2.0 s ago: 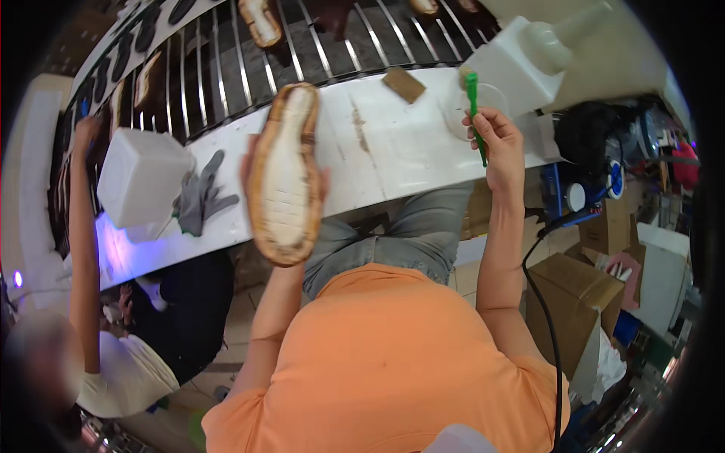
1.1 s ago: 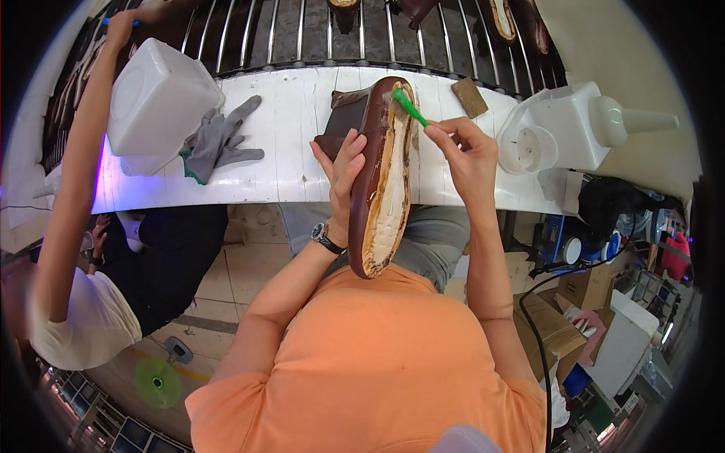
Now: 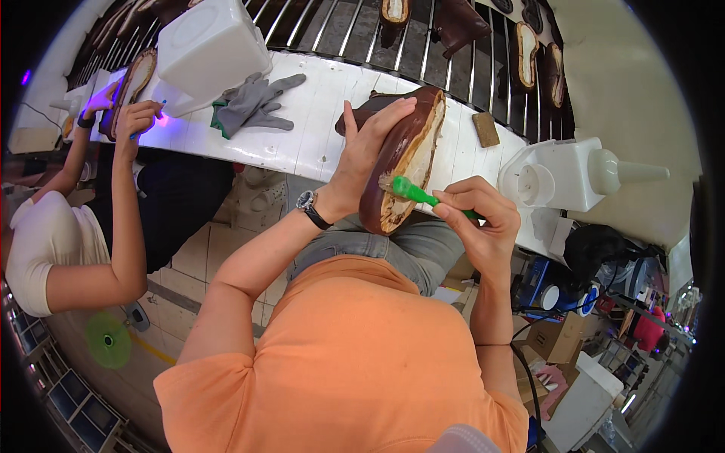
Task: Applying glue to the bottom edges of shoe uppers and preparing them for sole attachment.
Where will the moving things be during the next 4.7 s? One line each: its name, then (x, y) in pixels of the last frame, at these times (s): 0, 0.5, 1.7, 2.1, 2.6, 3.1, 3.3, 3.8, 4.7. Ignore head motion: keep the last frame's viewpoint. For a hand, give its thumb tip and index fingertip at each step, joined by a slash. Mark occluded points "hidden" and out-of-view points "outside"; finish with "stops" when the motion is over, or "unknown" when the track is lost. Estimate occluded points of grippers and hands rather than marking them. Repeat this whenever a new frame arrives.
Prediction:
brown leather boot upper: (402, 156) (417, 166) (372, 106) (366, 126) (408, 143) (430, 132) (431, 138) (430, 146) (422, 155)
green toothbrush: (434, 200) (466, 187) (536, 207) (525, 204) (505, 160) (501, 102) (505, 66) (508, 130) (497, 217)
left hand: (413, 167)/(409, 112) (403, 214)/(441, 149) (361, 69)/(383, 80) (356, 84)/(396, 102) (395, 87)/(418, 104) (434, 107)/(431, 84) (442, 131)/(429, 87) (437, 109)/(441, 100) (436, 93)/(442, 111)
right hand: (437, 209)/(441, 200) (469, 193)/(478, 180) (531, 218)/(537, 216) (527, 214)/(530, 214) (508, 166)/(510, 166) (505, 112)/(509, 113) (515, 80)/(517, 82) (515, 139)/(520, 137) (498, 225)/(508, 215)

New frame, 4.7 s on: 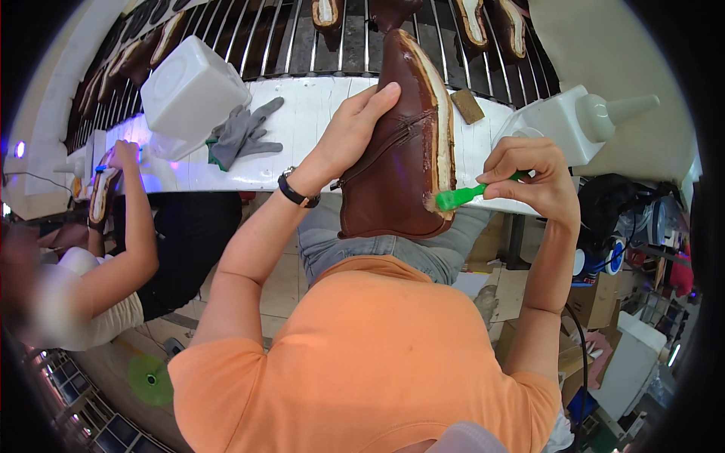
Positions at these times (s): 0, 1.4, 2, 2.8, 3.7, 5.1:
brown leather boot upper: (402, 147) (415, 191) (354, 116) (248, 4) stops
brown leather boot upper: (394, 11) (394, 11) (394, 11) (394, 11) (322, 25) (381, 93)
green toothbrush: (480, 189) (461, 134) (499, 101) (515, 100) (535, 171) (526, 181)
left hand: (391, 85)/(408, 100) (434, 154)/(450, 177) (365, 181)/(341, 109) (250, 23)/(223, 30) (306, 51)/(300, 42) (570, 114)/(557, 99)
right hand: (483, 198)/(492, 185) (470, 137)/(474, 132) (499, 110)/(500, 113) (520, 109)/(514, 117) (530, 183)/(535, 186) (562, 181)/(571, 181)

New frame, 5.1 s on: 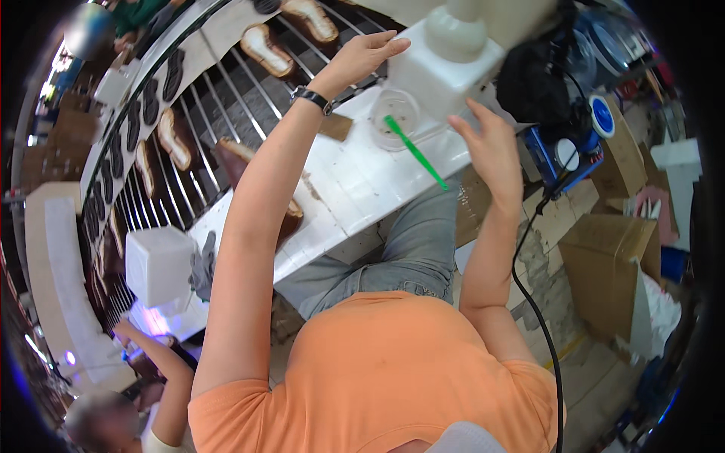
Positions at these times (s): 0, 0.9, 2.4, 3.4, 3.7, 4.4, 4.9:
brown leather boot upper: (252, 181) (252, 181) (252, 181) (176, 345) (179, 348) (194, 333) (214, 261)
brown rectangular rubber pad: (335, 127) (406, 215) (356, 168) (291, 246) (258, 182) (281, 213) (256, 181)
left hand: (405, 43)/(395, 38) (368, 184)/(344, 155) (297, 178)/(287, 177) (143, 363)/(148, 311) (151, 372)/(151, 320) (172, 355)/(171, 324) (212, 243)/(195, 239)
right hand: (453, 116)/(469, 102) (412, 215)/(414, 205) (359, 189)/(350, 169) (304, 254)/(275, 248) (269, 197)/(244, 191) (293, 223)/(267, 221) (263, 192)/(242, 186)

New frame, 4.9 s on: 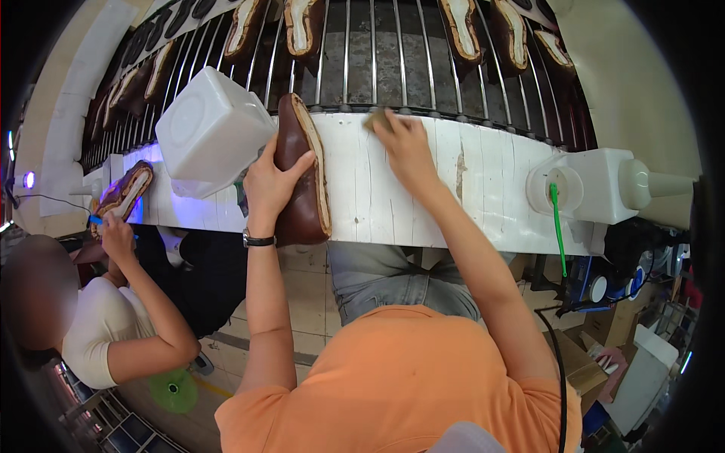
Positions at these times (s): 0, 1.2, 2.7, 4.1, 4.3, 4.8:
brown rectangular rubber pad: (377, 122) (419, 178) (413, 142) (439, 210) (415, 176) (450, 163)
left hand: (311, 154)/(282, 132) (371, 130)/(373, 118) (349, 63)/(344, 51) (270, 68)/(293, 90) (285, 121)/(317, 138) (440, 260)/(439, 212)
right hand: (392, 143)/(378, 121) (425, 203)/(417, 182) (414, 168)/(406, 148) (443, 230)/(430, 208) (426, 211)/(414, 186) (457, 192)/(449, 169)

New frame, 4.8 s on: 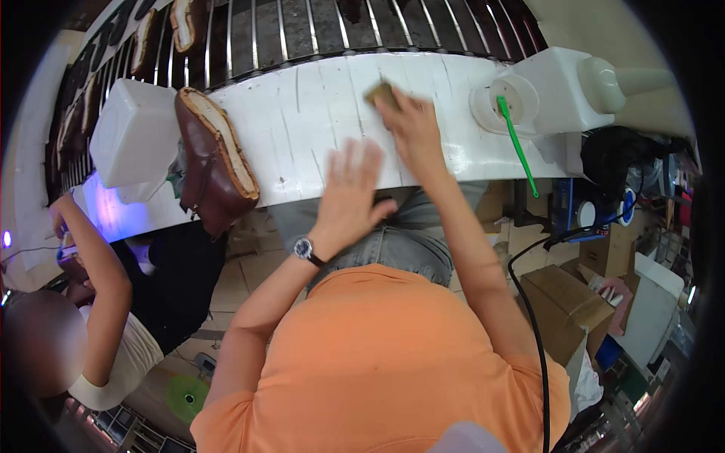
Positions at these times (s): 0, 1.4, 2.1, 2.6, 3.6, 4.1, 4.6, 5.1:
brown leather boot upper: (215, 162) (215, 162) (215, 162) (215, 162) (198, 162) (149, 300) (204, 163) (220, 148)
brown rectangular rubber pad: (381, 96) (380, 183) (331, 185) (296, 108) (308, 186) (308, 101) (307, 72) (365, 62)
left hand: (393, 203)/(377, 150) (211, 220)/(211, 213) (221, 236)/(223, 224) (366, 229)/(362, 209) (189, 163)/(166, 154) (122, 328)/(116, 260) (198, 164)/(177, 147) (310, 107)/(274, 72)
right hand: (396, 126)/(380, 102) (409, 197)/(379, 194) (368, 193)/(332, 196) (319, 116)/(294, 113) (335, 198)/(309, 200) (327, 119)/(312, 110) (316, 90)/(298, 79) (377, 94)/(363, 75)

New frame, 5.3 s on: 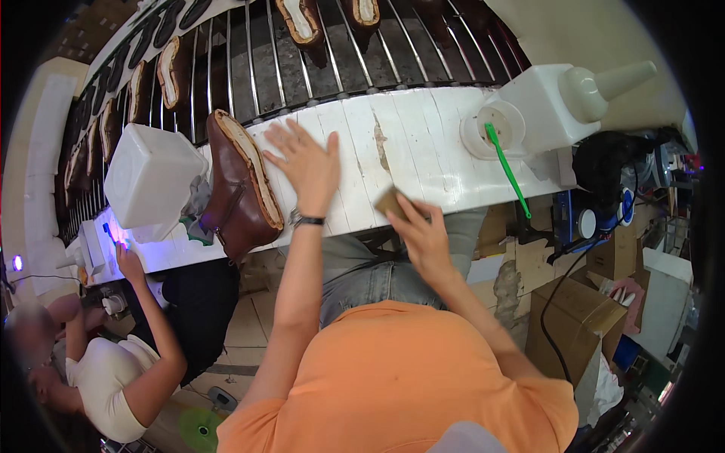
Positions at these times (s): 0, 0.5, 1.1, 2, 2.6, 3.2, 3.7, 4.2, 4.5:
brown rectangular rubber pad: (393, 204) (364, 157) (401, 202) (313, 116) (399, 218) (411, 221) (514, 198) (488, 188) (550, 180)
left hand: (330, 133)/(290, 118) (366, 245)/(376, 238) (349, 125)/(320, 97) (309, 272)/(306, 226) (381, 208)/(377, 193) (402, 228)/(404, 234) (421, 248)/(420, 258) (388, 228)/(391, 234) (292, 192)/(298, 187)
right hand: (405, 229)/(391, 213) (381, 181)/(364, 166) (410, 225)/(398, 210) (316, 128)/(313, 126) (400, 243)/(394, 227) (418, 227)/(417, 213) (502, 196)/(521, 193) (475, 201)/(490, 182) (532, 188)/(542, 175)

